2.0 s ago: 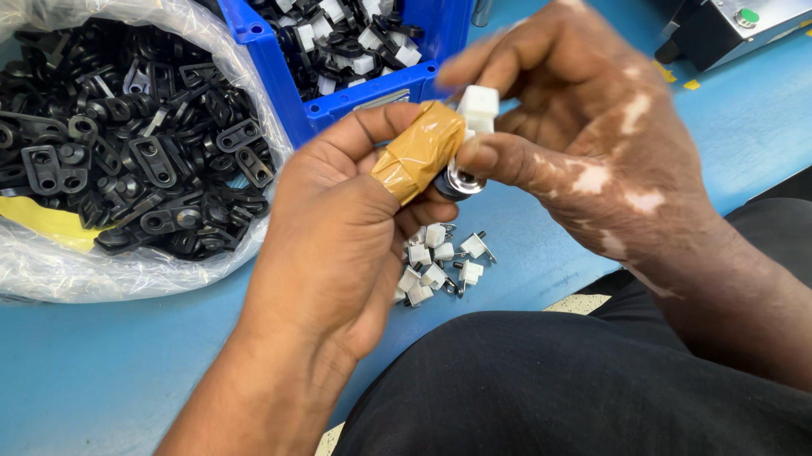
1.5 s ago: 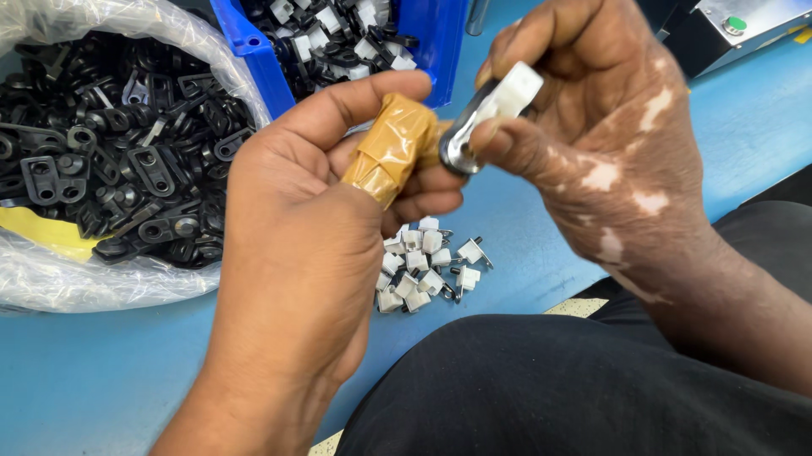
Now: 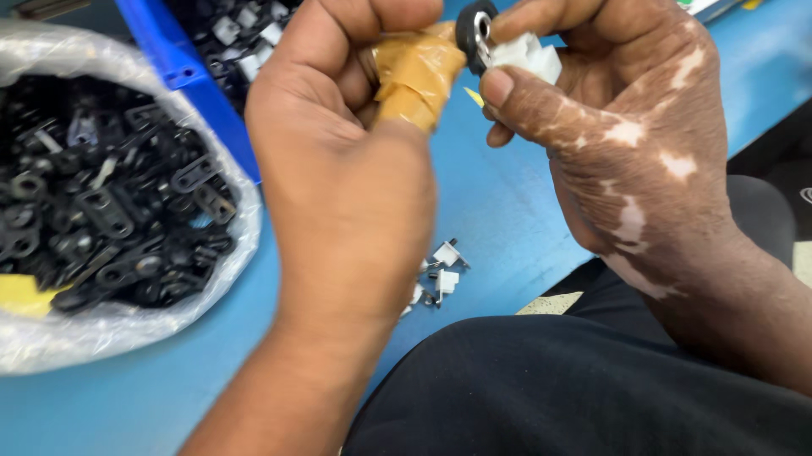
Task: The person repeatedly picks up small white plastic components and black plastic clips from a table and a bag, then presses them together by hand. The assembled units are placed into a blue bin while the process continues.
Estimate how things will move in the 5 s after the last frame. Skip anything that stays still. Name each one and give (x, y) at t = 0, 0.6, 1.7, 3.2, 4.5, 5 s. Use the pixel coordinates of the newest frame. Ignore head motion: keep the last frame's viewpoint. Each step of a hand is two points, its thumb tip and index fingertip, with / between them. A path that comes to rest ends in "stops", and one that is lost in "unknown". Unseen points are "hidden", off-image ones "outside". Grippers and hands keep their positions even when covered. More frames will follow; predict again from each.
white plastic switch component: (527, 63) (595, 73) hidden hidden hidden hidden
black oval clip: (475, 35) (604, 21) hidden hidden hidden hidden
white plastic switch component: hidden hidden hidden (432, 161) (453, 121) (462, 133)
black oval clip: hidden hidden hidden (389, 211) (439, 163) (437, 165)
left hand: (424, 91)/(431, 7) (531, 77)/outside (252, 231)/(262, 208) (355, 208)/(374, 190) (405, 186)/(395, 130) (410, 170)/(399, 106)
right hand: (497, 87)/(510, 44) (559, 90)/(626, 28) (483, 136)/(488, 107) (438, 184)/(426, 150) (446, 161)/(442, 95) (445, 156)/(471, 88)

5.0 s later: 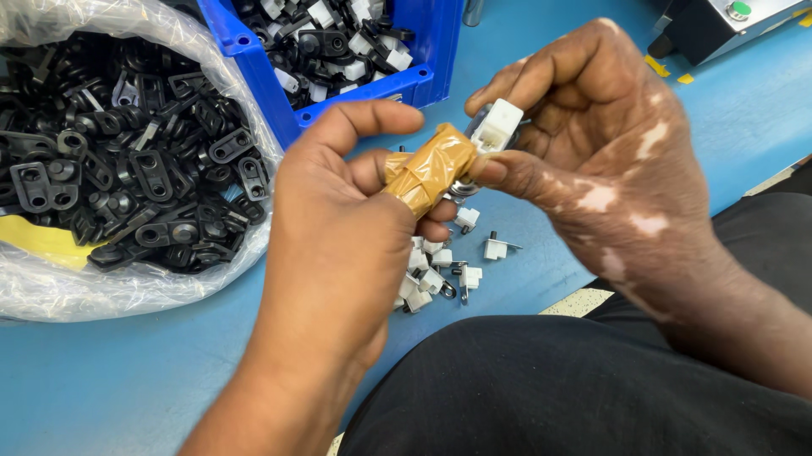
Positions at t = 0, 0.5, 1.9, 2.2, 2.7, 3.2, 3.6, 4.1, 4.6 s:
white plastic switch component: (497, 127) (564, 72) (506, 154) (518, 144) (386, 60) hidden hidden hidden hidden
black oval clip: (467, 158) (494, 79) (495, 121) (502, 115) (364, 70) hidden hidden hidden hidden
white plastic switch component: (397, 165) (397, 165) (397, 165) (397, 165) (397, 165) (397, 165) (434, 158) (458, 136) (538, 103)
black oval clip: hidden hidden hidden hidden hidden hidden (348, 203) (433, 164) (479, 144)
left hand: (437, 162)/(431, 95) (444, 115)/(415, 53) (474, 114)/(476, 35) (447, 147)/(447, 43) (310, 230)/(295, 211) (234, 224)/(245, 194) (323, 191)/(331, 177) (414, 190)/(413, 131) (464, 143)/(478, 106)
right hand: (477, 150)/(511, 80) (531, 120)/(541, 76) (464, 217)/(537, 117) (479, 213)/(553, 113) (463, 175)/(483, 117) (405, 208)/(399, 191) (437, 178)/(463, 172) (455, 156)/(444, 141) (516, 139)/(514, 116)

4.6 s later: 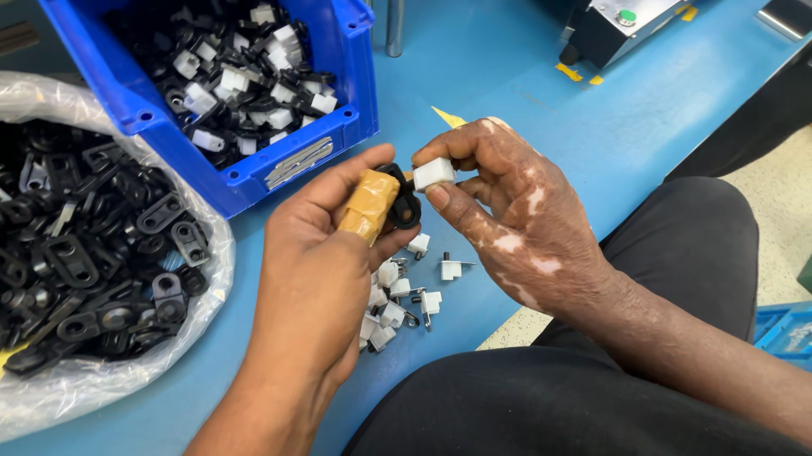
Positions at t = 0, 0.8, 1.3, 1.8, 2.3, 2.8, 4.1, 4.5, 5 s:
white plastic switch component: (433, 174) (443, 151) (425, 156) (423, 156) (411, 157) (391, 166) (381, 198) (402, 174) (398, 196)
black oval clip: (400, 196) (401, 181) (378, 192) (371, 201) (356, 198) (357, 191) (360, 213) (373, 209) (331, 203)
left hand: (384, 199)/(394, 159) (359, 172)/(388, 152) (338, 190)/(364, 163) (337, 203)/(355, 169) (318, 189)/(352, 189) (317, 199)/(353, 195) (336, 193)/(323, 144) (322, 191)/(294, 123) (287, 184)/(261, 133)
right hand: (430, 194)/(427, 167) (439, 173)/(431, 140) (425, 177)/(416, 146) (422, 179)/(413, 143) (416, 179)/(408, 135) (409, 188)/(403, 143) (389, 223)/(411, 144) (389, 204)/(421, 118) (351, 206)/(363, 159)

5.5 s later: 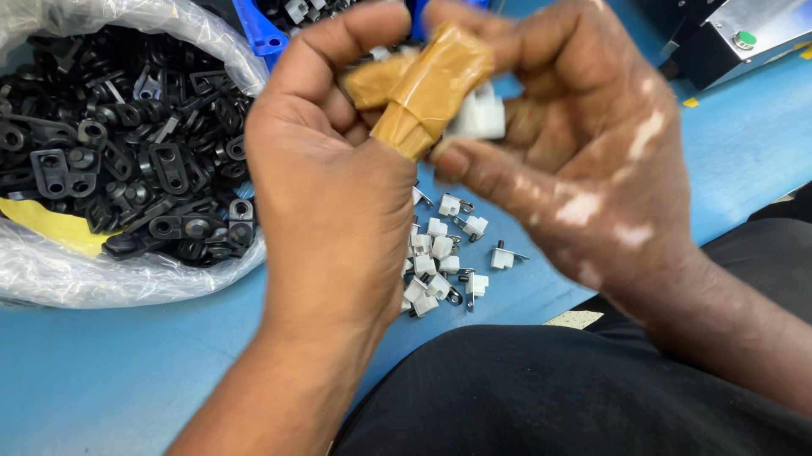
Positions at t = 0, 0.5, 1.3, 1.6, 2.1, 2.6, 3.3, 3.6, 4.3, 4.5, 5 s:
white plastic switch component: (478, 117) (475, 144) hidden hidden hidden hidden hidden hidden hidden hidden hidden
white plastic switch component: (416, 195) (416, 195) (416, 195) (418, 197) (484, 163) (532, 135) hidden hidden hidden hidden hidden
black oval clip: hidden hidden hidden (281, 173) (350, 136) (403, 182) (424, 179) (414, 157) (447, 127) (457, 168) (458, 146)
left hand: (413, 101)/(388, 42) (432, 111)/(439, 30) (250, 195)/(236, 179) (279, 212)/(270, 168) (308, 130)/(322, 131) (371, 160)/(397, 162) (390, 163)/(425, 157) (395, 144)/(436, 141) (424, 164)/(423, 75) (429, 161)/(429, 113) (434, 156)/(430, 139)
right hand: (456, 136)/(488, 68) (442, 197)/(502, 100) (447, 178)/(445, 146) (425, 212)/(403, 195) (448, 208)/(440, 175) (477, 179)/(463, 152) (488, 163)/(478, 121) (468, 161)/(462, 118) (480, 141)/(485, 81) (481, 153)/(508, 83) (468, 142)/(502, 73)

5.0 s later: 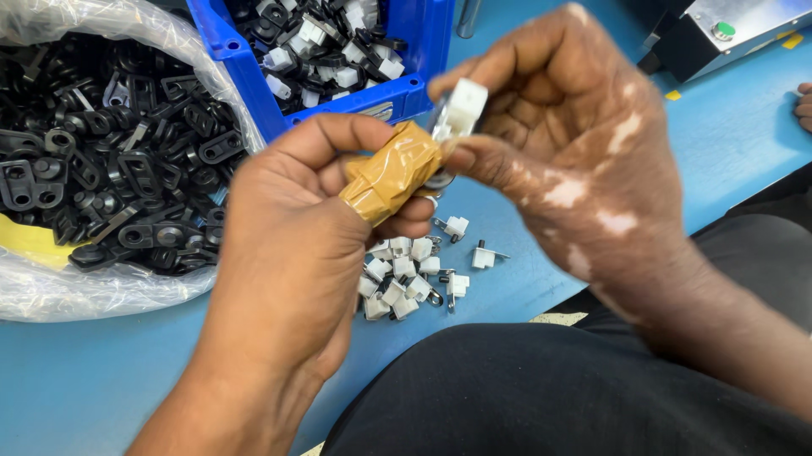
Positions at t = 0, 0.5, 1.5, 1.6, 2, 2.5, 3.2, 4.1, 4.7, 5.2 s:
white plastic switch component: (462, 109) (521, 86) (453, 140) (456, 131) (438, 152) (425, 154) hidden hidden hidden hidden
black oval clip: (438, 142) (440, 105) (429, 108) (436, 93) (405, 163) (401, 130) hidden hidden hidden hidden
white plastic switch component: (424, 207) (424, 207) (424, 207) (424, 207) (424, 207) (424, 207) (424, 207) (428, 141) (421, 140) (418, 141)
black oval clip: hidden hidden hidden hidden hidden hidden hidden (319, 169) (353, 190) (374, 146)
left hand: (414, 152)/(410, 135) (401, 138)/(379, 78) (399, 107)/(380, 41) (399, 119)/(383, 54) (402, 89)/(377, 29) (355, 92)/(349, 73) (214, 255)/(234, 212) (275, 170)/(302, 166) (329, 186)/(345, 168) (357, 168)/(398, 156)
right hand: (446, 137)/(479, 66) (461, 140)/(486, 86) (430, 170)/(474, 93) (433, 177)/(482, 91) (415, 188)/(471, 100) (408, 217)/(425, 141) (423, 214)/(410, 190) (431, 150)/(430, 136) (430, 159)/(435, 115) (434, 156)/(429, 114)

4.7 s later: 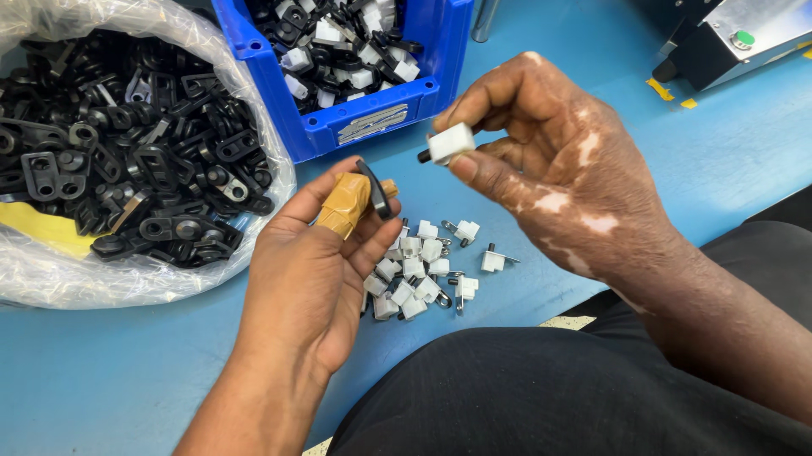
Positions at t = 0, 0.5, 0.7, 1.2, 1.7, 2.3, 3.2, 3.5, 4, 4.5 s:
white plastic switch component: (449, 143) (450, 144) (453, 139) (456, 124) (492, 127) (556, 111) (465, 141) (459, 166) (470, 259) hidden
black oval clip: (374, 190) (400, 147) (430, 158) (434, 145) (456, 149) (472, 123) (455, 88) (464, 109) (451, 253) hidden
left hand: (352, 185)/(367, 168) (382, 169)/(422, 158) (391, 173)/(421, 150) (411, 173)/(406, 130) (428, 149)/(420, 102) (440, 76)/(432, 52) (436, 92)/(420, 48) (431, 109)/(416, 62) (348, 235)/(356, 198) (223, 192)/(219, 164)
right hand: (455, 162)/(462, 120) (462, 159)/(459, 118) (470, 151)/(457, 117) (465, 163)/(457, 101) (462, 158)/(498, 80) (489, 137)/(517, 92) (456, 180)/(489, 113) (427, 197)/(483, 113) (452, 239)/(431, 187) (474, 233)/(477, 209)

